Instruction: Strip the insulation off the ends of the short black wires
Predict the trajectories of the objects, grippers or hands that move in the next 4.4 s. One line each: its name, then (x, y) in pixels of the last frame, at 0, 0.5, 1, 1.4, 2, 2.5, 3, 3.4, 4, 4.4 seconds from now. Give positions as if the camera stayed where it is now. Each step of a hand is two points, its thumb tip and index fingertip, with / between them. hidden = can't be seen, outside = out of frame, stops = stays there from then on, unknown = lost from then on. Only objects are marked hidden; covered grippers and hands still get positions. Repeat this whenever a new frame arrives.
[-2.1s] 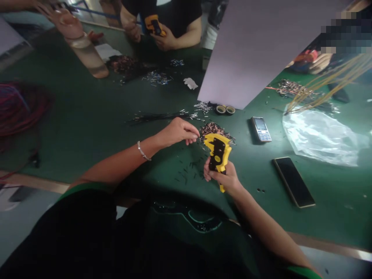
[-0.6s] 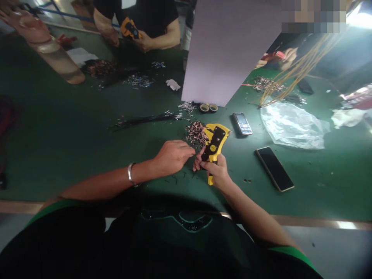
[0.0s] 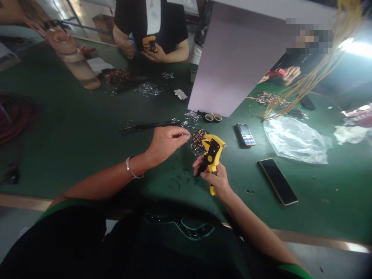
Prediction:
yellow and black wire stripper: (212, 156) (214, 154) (213, 146) (211, 143) stops
short black wire: (187, 136) (192, 136) (194, 132) (195, 136) (200, 143) (201, 144) (201, 143) (201, 141) (198, 139) (193, 133)
left hand: (188, 136)/(191, 137) (190, 134)/(194, 140) (191, 129)/(196, 135) (191, 135)/(196, 139) (197, 141)/(201, 146) (197, 143)/(201, 149) (199, 143)/(205, 146) (198, 142)/(205, 143) (196, 140)/(202, 142) (194, 135)/(198, 135)
right hand: (201, 174)/(201, 160) (202, 172)/(200, 158) (201, 165)/(200, 151) (198, 160)/(198, 150) (198, 159)/(198, 156) (199, 157)/(201, 155) (198, 157)/(200, 155) (200, 157)/(202, 153) (200, 156)/(201, 153) (202, 157)/(202, 150)

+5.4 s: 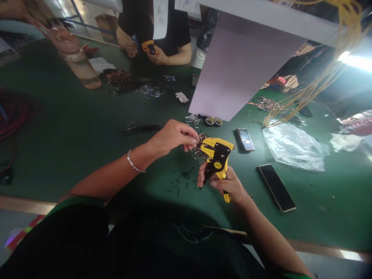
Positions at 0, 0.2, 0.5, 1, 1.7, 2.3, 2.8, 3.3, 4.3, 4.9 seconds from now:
yellow and black wire stripper: (218, 161) (218, 162) (218, 161) (220, 161) (218, 163) (208, 165) (204, 162) (228, 155) (230, 144) (214, 150)
short black wire: (198, 143) (198, 144) (198, 143) (198, 144) (198, 145) (196, 147) (192, 146) (200, 146) (202, 152) (196, 138)
left hand: (199, 142)/(200, 143) (199, 143)/(200, 143) (199, 144)/(200, 143) (199, 145)/(200, 144) (199, 146)/(200, 145) (196, 148)/(197, 147) (194, 147)/(196, 146) (199, 146)/(202, 149) (198, 151)/(203, 157) (195, 138)/(198, 141)
right hand: (210, 184)/(203, 169) (210, 184)/(203, 170) (209, 184)/(203, 171) (210, 184)/(205, 172) (206, 181)/(205, 176) (197, 179)/(200, 175) (197, 176)/(201, 173) (211, 166)/(213, 158) (210, 158)/(214, 152) (201, 167)/(201, 155)

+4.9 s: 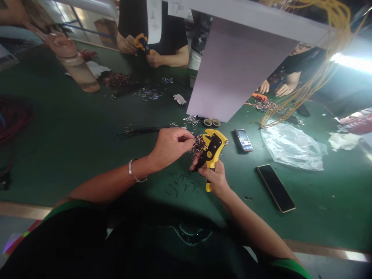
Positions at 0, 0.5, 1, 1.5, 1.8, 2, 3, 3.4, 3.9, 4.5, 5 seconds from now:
short black wire: (192, 139) (194, 143) (197, 149) (198, 152) stops
left hand: (191, 140)/(195, 143) (190, 141)/(194, 145) (194, 148)/(197, 154) (194, 151)/(198, 155) (195, 152)/(199, 156) stops
right hand: (198, 169)/(198, 156) (193, 170)/(194, 159) (196, 169)/(197, 166) stops

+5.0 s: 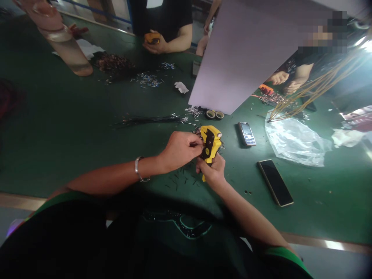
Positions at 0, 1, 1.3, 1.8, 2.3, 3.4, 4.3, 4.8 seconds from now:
yellow and black wire stripper: (209, 147) (217, 154) (215, 157) (214, 160) (216, 160) stops
short black wire: (201, 146) (190, 121) (193, 107) hidden hidden hidden hidden hidden
short black wire: hidden hidden hidden hidden hidden (164, 120) (150, 119) (145, 125)
left hand: (197, 147)/(202, 151) (190, 124)/(190, 123) (191, 108)/(191, 108) unknown
right hand: (197, 159)/(200, 159) (206, 167)/(205, 156) (205, 172)/(204, 160) (205, 175)/(203, 162) (206, 174)/(205, 162) stops

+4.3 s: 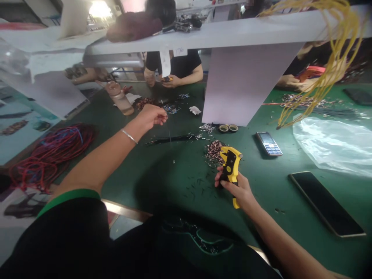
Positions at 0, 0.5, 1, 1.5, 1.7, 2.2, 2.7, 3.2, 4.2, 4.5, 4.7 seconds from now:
yellow and black wire stripper: (231, 167) (230, 168) (231, 167) (231, 164) (230, 163) (232, 164) (232, 163) (235, 161) (229, 160) (222, 161) (220, 160)
short black wire: (170, 138) (167, 142) (174, 145) (189, 146) (190, 147) (193, 148) (197, 153) (200, 158) (201, 162) (202, 163) (205, 162)
left hand: (166, 116)/(166, 117) (166, 143)/(170, 141) (171, 145)/(173, 149) (188, 146)/(191, 149) (189, 146)/(191, 149) (192, 146)/(194, 150) (193, 152)/(199, 154) (197, 159)/(201, 162) unknown
right hand: (220, 180)/(219, 170) (220, 181)/(219, 171) (220, 181)/(219, 170) (222, 182)/(219, 167) (221, 181)/(219, 168) (223, 180)/(220, 166) (223, 179)/(220, 165) (224, 178)/(221, 164) (220, 174)/(220, 164) (222, 174)/(222, 157) (221, 174)/(221, 157)

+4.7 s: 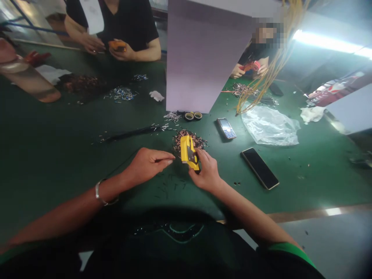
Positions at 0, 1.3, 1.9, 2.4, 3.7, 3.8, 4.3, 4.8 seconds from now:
yellow and black wire stripper: (189, 153) (194, 154) (193, 155) (195, 153) (193, 165) (193, 165) (189, 168) (187, 165)
short black wire: (174, 159) (173, 160) (173, 161) (167, 153) (164, 151) (164, 151) (165, 149) (165, 147)
left hand: (169, 160)/(175, 160) (170, 160)/(175, 162) (169, 161)/(173, 164) (165, 153)/(169, 154) (160, 149)/(164, 152) (160, 150)/(165, 152) (161, 149)/(166, 151) (161, 148)/(166, 149)
right hand: (192, 167)/(190, 150) (191, 166)/(192, 161) (190, 168)/(192, 166) (191, 167)/(191, 161) (190, 185)/(186, 176) (189, 185)/(187, 177) (186, 186)/(185, 179) (185, 184)/(185, 178)

